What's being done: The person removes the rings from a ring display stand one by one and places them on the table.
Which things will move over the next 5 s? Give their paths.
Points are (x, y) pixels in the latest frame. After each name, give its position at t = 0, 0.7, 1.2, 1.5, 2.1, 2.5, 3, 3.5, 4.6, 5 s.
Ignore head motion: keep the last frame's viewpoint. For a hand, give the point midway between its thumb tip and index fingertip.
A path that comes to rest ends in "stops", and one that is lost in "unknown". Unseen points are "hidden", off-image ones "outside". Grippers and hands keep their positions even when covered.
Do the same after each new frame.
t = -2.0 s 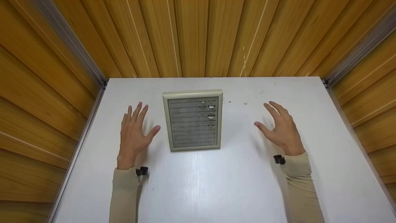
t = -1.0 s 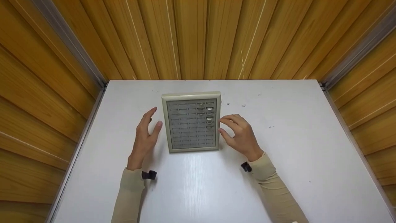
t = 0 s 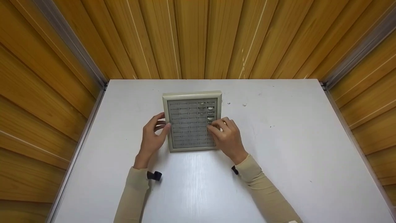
thin metal ring: (210, 126) (210, 126) (210, 126) (210, 127) (221, 121) (231, 116) (237, 116) (240, 119) (244, 126) (244, 126)
right hand: (212, 129) (213, 129) (213, 130) (214, 130) (224, 125) (233, 121) (239, 120) (242, 123) (247, 130) (245, 126)

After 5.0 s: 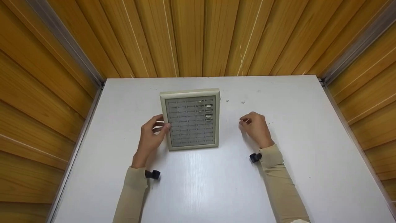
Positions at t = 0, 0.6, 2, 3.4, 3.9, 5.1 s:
thin metal ring: (209, 120) (209, 120) (209, 120) (209, 121) (213, 122) (243, 116)
right hand: (243, 123) (235, 121) (211, 122) (212, 123) (218, 125) (246, 121)

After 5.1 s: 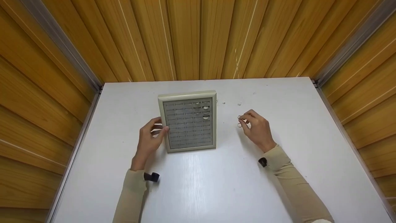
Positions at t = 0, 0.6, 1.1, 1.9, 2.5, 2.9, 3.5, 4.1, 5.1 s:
thin metal ring: (239, 117) (245, 121) (246, 125) (246, 125) hidden hidden hidden (247, 124) (247, 124)
right hand: (243, 122) (248, 125) (249, 127) (250, 128) (246, 125) (238, 121) (223, 118) (212, 121) (209, 119)

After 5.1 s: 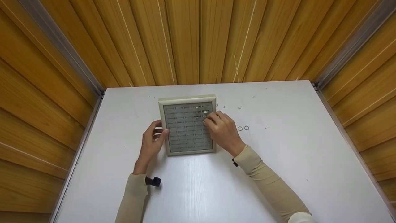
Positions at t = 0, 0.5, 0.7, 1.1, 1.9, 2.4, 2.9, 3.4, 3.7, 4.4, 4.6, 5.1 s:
ring with white stone: (205, 120) (205, 121) (205, 122) (206, 122) (207, 123) (212, 125) (224, 123) (235, 127) (238, 130) (249, 128) (251, 127) (253, 127)
right hand: (208, 122) (208, 123) (208, 124) (208, 125) (210, 125) (216, 128) (228, 129) (238, 132) (241, 135) (252, 132) (254, 131) (256, 130)

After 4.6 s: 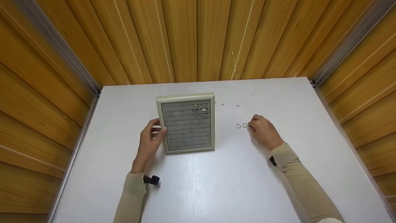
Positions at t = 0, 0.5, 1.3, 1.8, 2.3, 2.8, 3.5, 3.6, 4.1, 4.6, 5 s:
right hand: (252, 129) (254, 127) (254, 126) (251, 122) (241, 120) (231, 117) (216, 116) (215, 116) (210, 117) stops

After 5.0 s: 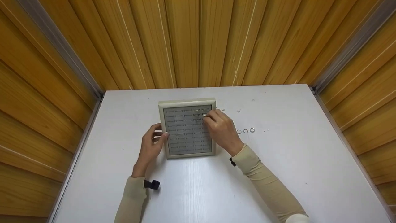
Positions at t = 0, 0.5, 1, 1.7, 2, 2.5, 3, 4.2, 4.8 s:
thin metal ring: (204, 119) (205, 120) (205, 121) (207, 122) (211, 124) (223, 123) (234, 124) (240, 136) (241, 137)
right hand: (208, 121) (208, 122) (208, 123) (210, 125) (214, 127) (225, 128) (237, 129) (243, 140) (243, 141)

